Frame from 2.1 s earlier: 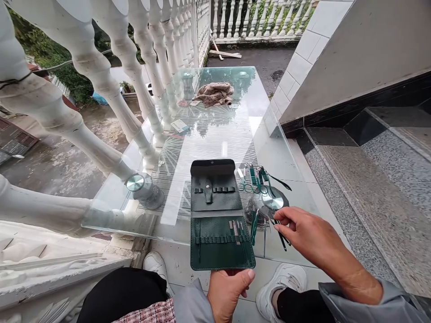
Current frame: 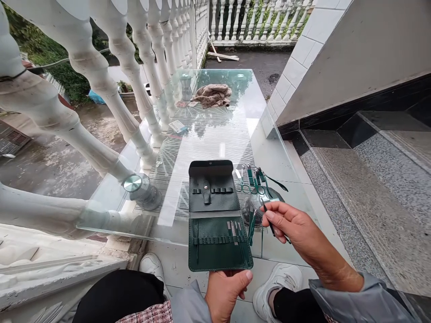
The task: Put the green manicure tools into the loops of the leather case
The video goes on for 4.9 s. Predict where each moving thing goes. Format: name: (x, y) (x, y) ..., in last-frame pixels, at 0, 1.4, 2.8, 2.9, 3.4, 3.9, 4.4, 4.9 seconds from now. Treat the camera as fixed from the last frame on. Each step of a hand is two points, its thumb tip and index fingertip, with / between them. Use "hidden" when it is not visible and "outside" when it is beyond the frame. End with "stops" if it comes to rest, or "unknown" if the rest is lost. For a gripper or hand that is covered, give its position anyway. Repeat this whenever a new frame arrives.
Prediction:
slim green manicure tool: (268, 220) (229, 222) (231, 234) stops
left hand: (252, 272)/(245, 271) (230, 253)/(238, 269) (227, 253)/(236, 264) (226, 251)/(236, 264) (229, 252)/(239, 273) (229, 251)/(236, 262) stops
right hand: (265, 210)/(261, 211) (225, 210)/(225, 206) (229, 222)/(222, 223) (233, 218)/(225, 213) (269, 206)/(266, 204) (258, 219)/(258, 219) (255, 215)/(249, 218) (269, 206)/(265, 209)

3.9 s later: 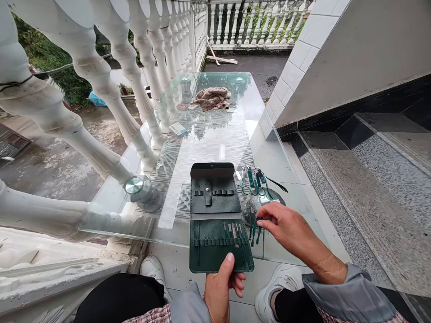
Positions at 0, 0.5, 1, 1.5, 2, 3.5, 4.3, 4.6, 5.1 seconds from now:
thin green manicure pick: (263, 240) (263, 240) (263, 240) (264, 241) (262, 244) (225, 226) (223, 237) stops
right hand: (259, 219)/(258, 220) (256, 216)/(250, 219) (269, 207)/(265, 210) (269, 225)/(267, 229) (270, 231)/(273, 241) (222, 213)/(224, 212) (225, 215)/(224, 223) (276, 191)/(271, 190) (277, 217)/(281, 219)

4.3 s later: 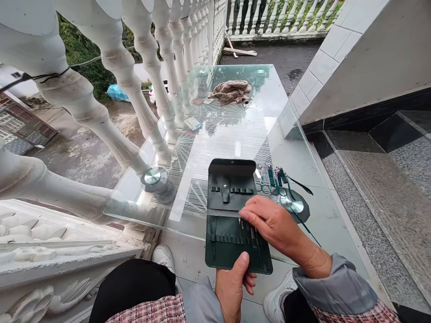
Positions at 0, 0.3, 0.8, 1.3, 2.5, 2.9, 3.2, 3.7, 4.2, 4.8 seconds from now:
green steel-tipped manicure tool: hidden hidden hidden (296, 216) (279, 202) (241, 221) (240, 222) (240, 218) (238, 228) (239, 232)
right hand: (246, 211)/(244, 219) (304, 191)/(296, 190) (301, 219)/(305, 221) (306, 217)/(306, 224) (275, 201)/(270, 198) (240, 205)/(240, 216) (237, 210)/(236, 212) (238, 211)/(235, 205) (239, 213)/(236, 218) (251, 220)/(240, 219)

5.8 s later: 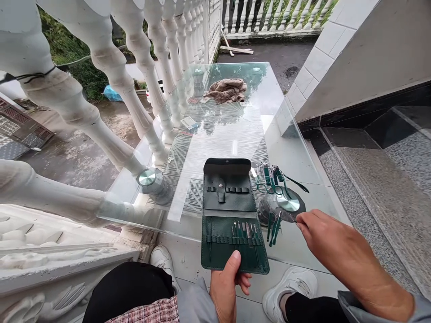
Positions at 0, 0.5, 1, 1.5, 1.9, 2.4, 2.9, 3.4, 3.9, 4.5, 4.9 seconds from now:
long green manicure tool: (293, 222) (297, 225) (299, 246) (297, 263) (274, 220) (229, 220) (229, 225) (228, 235) stops
left hand: (238, 249)/(243, 260) (238, 249)/(240, 259) (238, 248)/(242, 258) (239, 249)/(241, 257) (238, 250)/(243, 259) (242, 259)/(242, 265) (242, 258)/(240, 266) (240, 256)/(240, 264) (233, 249)/(240, 260) (236, 251)/(238, 257) (243, 258)/(240, 257)
right hand: (300, 223)/(303, 232) (304, 226)/(306, 235) (301, 257)/(304, 252) (301, 259)/(308, 272) (278, 221)/(273, 208) (228, 208)/(226, 204) (226, 210)/(224, 206) (227, 219)/(224, 226) (279, 194)/(275, 189) (277, 227)/(287, 228) (282, 225)/(286, 222)

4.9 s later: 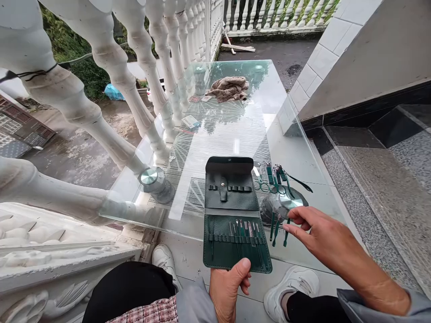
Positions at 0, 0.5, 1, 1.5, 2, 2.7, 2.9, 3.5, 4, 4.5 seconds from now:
green cuticle trimmer: (286, 232) (292, 219) (293, 223) (267, 214) (226, 212) (220, 215) (219, 217) (215, 223) (214, 231) (217, 230)
left hand: (246, 258)/(243, 257) (245, 258)/(243, 260) (247, 261)/(244, 267) (237, 253)/(242, 260) (230, 251)/(238, 261) (228, 249)/(238, 255) (228, 249)/(237, 255) (228, 250)/(235, 260) stops
right hand: (286, 225)/(290, 222) (307, 225)/(296, 224) (312, 229)/(298, 226) (267, 215)/(265, 195) (221, 206)/(220, 196) (218, 211)/(216, 203) (217, 211)/(215, 204) (218, 209)/(212, 212) (219, 217)/(212, 220) (235, 208)/(227, 202)

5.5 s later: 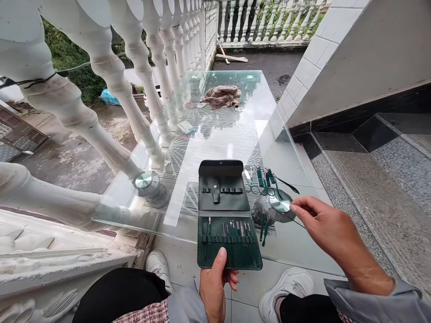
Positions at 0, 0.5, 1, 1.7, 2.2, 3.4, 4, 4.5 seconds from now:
green flat-handled manicure tool: (262, 229) (265, 232) (274, 231) (274, 229) (265, 247) (222, 209) (215, 218) (215, 226)
green flat-handled manicure tool: (265, 232) (267, 236) (280, 235) stops
right hand: (291, 206)/(292, 212) (261, 212)/(266, 215) (273, 212)/(270, 216) (267, 249)/(265, 230) (288, 265)/(267, 250) (217, 207)/(220, 192) (213, 212)/(211, 202) (214, 209)/(211, 210)

